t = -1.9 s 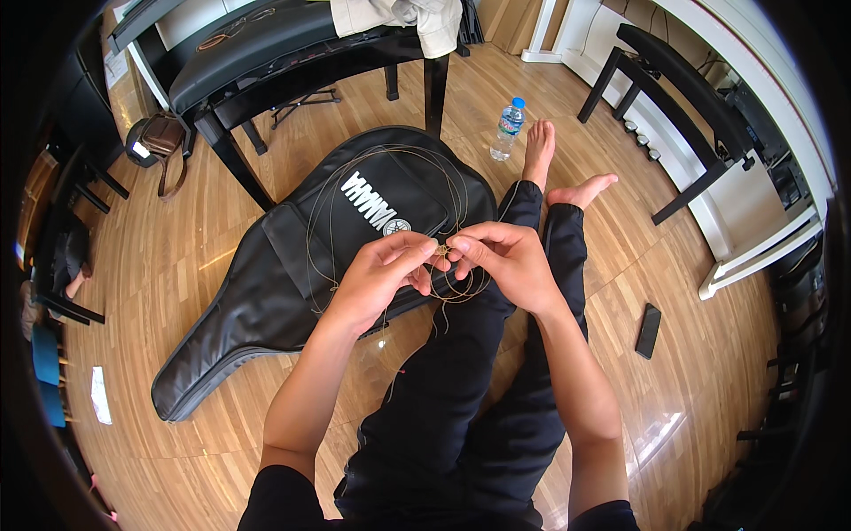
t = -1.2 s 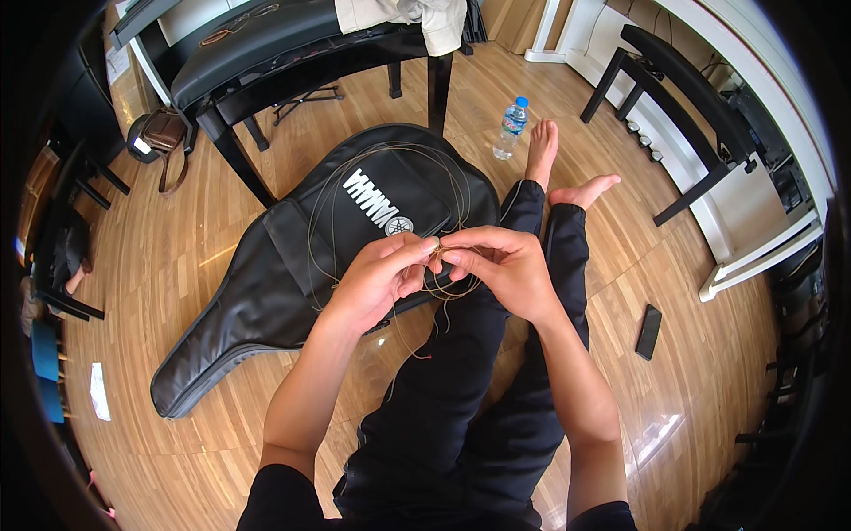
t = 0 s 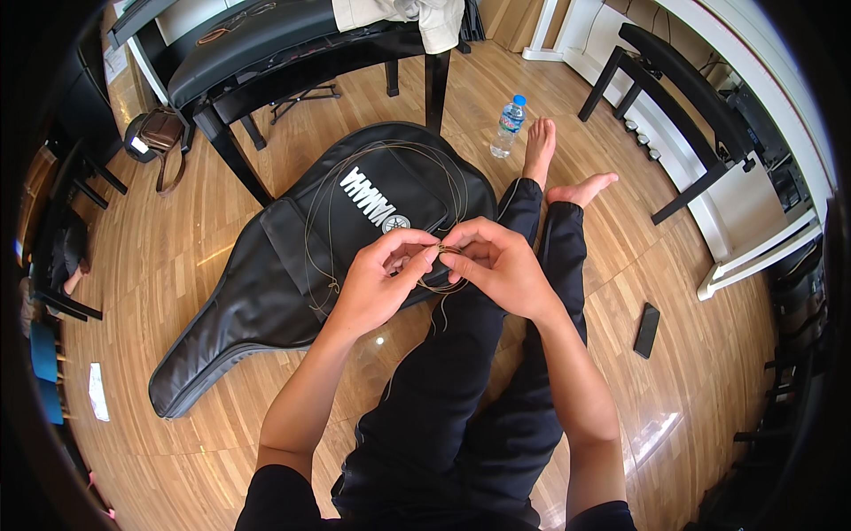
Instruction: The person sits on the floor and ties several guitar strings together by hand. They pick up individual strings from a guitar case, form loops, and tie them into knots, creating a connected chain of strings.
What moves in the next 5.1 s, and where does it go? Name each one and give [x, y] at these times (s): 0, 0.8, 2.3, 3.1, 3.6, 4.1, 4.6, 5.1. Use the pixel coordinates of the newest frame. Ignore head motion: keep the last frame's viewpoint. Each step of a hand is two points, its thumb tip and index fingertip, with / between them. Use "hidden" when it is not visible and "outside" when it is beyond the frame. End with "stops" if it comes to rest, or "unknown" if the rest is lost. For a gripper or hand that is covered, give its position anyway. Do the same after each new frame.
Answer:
bronze guitar string with red tip: [443, 268] [440, 278] [444, 260] [438, 261] [439, 262] [458, 254] [454, 257] [458, 261]
left hand: [433, 253]/[437, 241] [431, 250]/[440, 245] [433, 265]/[440, 252] [436, 270]/[436, 251] [434, 254]/[433, 238] [416, 238]/[437, 237] [408, 231]/[431, 227] [410, 237]/[413, 274]
right hand: [451, 257]/[445, 241] [449, 268]/[447, 254] [460, 257]/[452, 247] [456, 260]/[448, 250] [453, 260]/[447, 251] [466, 233]/[461, 226] [456, 236]/[451, 230] [467, 243]/[449, 252]

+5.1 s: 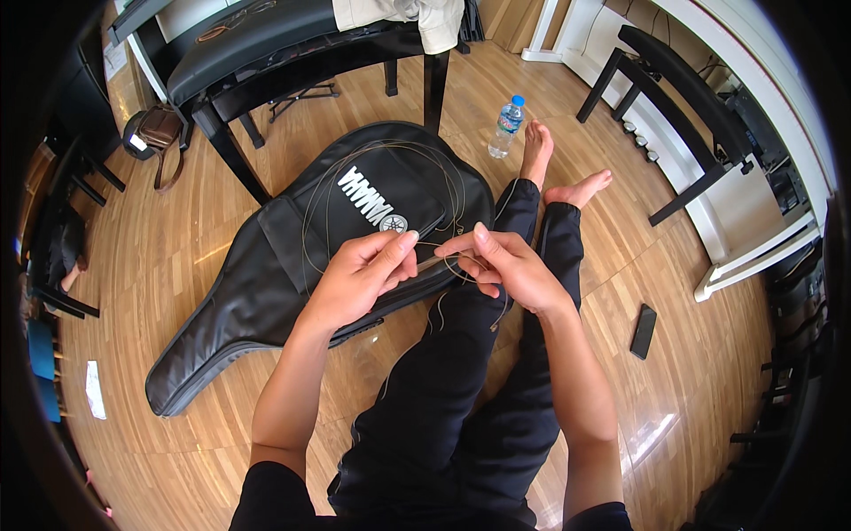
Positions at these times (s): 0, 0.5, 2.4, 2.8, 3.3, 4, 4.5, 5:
bronze guitar string with red tip: [455, 260] [446, 212] [359, 130] [360, 125] [364, 142] [379, 143] stops
left hand: [407, 235]/[411, 273] [382, 276]/[393, 257] [240, 222]/[258, 212] [279, 230]/[283, 223] [288, 213]/[292, 215] [384, 240]/[374, 236] [526, 354]/[524, 347] [518, 360]/[517, 355]
right hand: [465, 242]/[446, 251] [503, 213]/[491, 200] [524, 208]/[510, 212] [508, 189]/[494, 183] [445, 174]/[442, 177] [562, 232]/[574, 230] [512, 292]/[529, 275] [502, 293]/[510, 287]

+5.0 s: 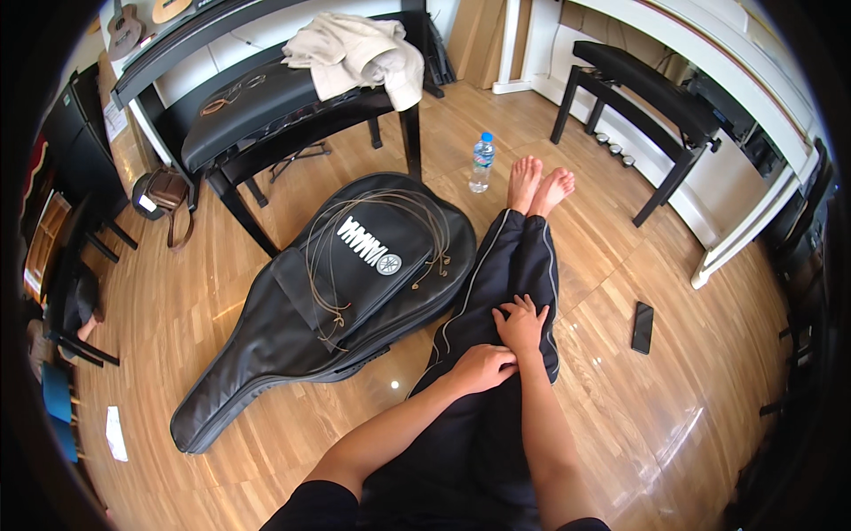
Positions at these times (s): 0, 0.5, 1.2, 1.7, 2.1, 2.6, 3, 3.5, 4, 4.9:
bronze guitar string with red tip: [376, 194] [376, 194] [376, 194] [376, 194] [376, 194] [376, 194] [376, 194] [376, 194] [354, 195] [367, 194]
left hand: [516, 369]/[515, 364] [516, 358]/[518, 351] [518, 361]/[518, 354] [518, 359]/[518, 353] [518, 360]/[518, 354] [515, 359]/[515, 354] [514, 352]/[514, 346] [307, 251]/[297, 253] [308, 258]/[308, 260] [303, 245]/[309, 242]
right hand: [496, 312]/[504, 306] [500, 303]/[508, 305] [498, 307]/[504, 307] [495, 307]/[500, 308] [498, 308]/[505, 309] [497, 309]/[503, 309] [500, 300]/[505, 300] [440, 239]/[453, 230] [441, 243]/[451, 235] [421, 291]/[427, 283]

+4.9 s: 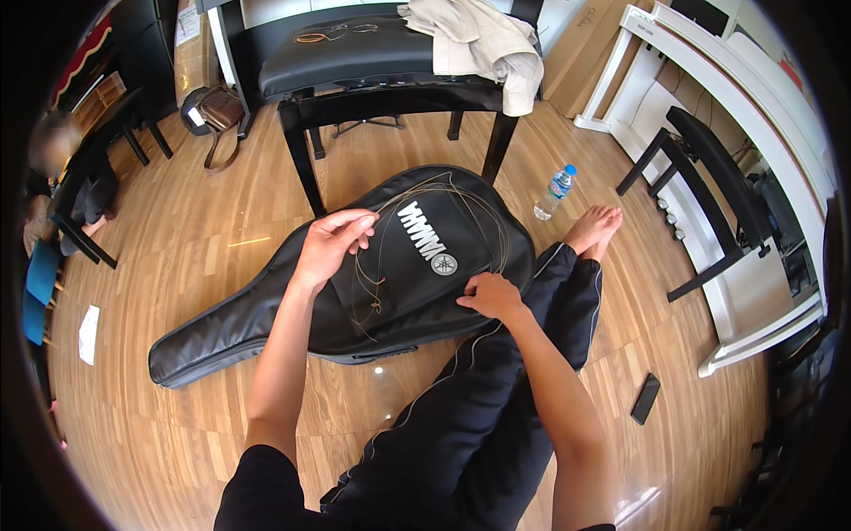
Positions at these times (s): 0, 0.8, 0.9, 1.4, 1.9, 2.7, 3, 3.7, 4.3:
bronze guitar string with red tip: [445, 187] [462, 126] [432, 145] [364, 176] [417, 245] [504, 200] [426, 200] [524, 205] [464, 234]
left hand: [369, 220]/[374, 218] [343, 207]/[355, 205] [341, 204]/[353, 201] [383, 222]/[392, 223] [416, 215]/[423, 189] [487, 257]/[490, 250] [499, 251]/[504, 241] [514, 229]/[533, 214] [466, 237]/[474, 226]
right hand: [462, 301]/[471, 294] [452, 282]/[459, 285] [449, 281]/[453, 280] [410, 284]/[419, 264] [442, 295]/[428, 303] [537, 211]/[546, 176] [506, 238]/[504, 210] [580, 197]/[542, 167] [490, 237]/[472, 247]

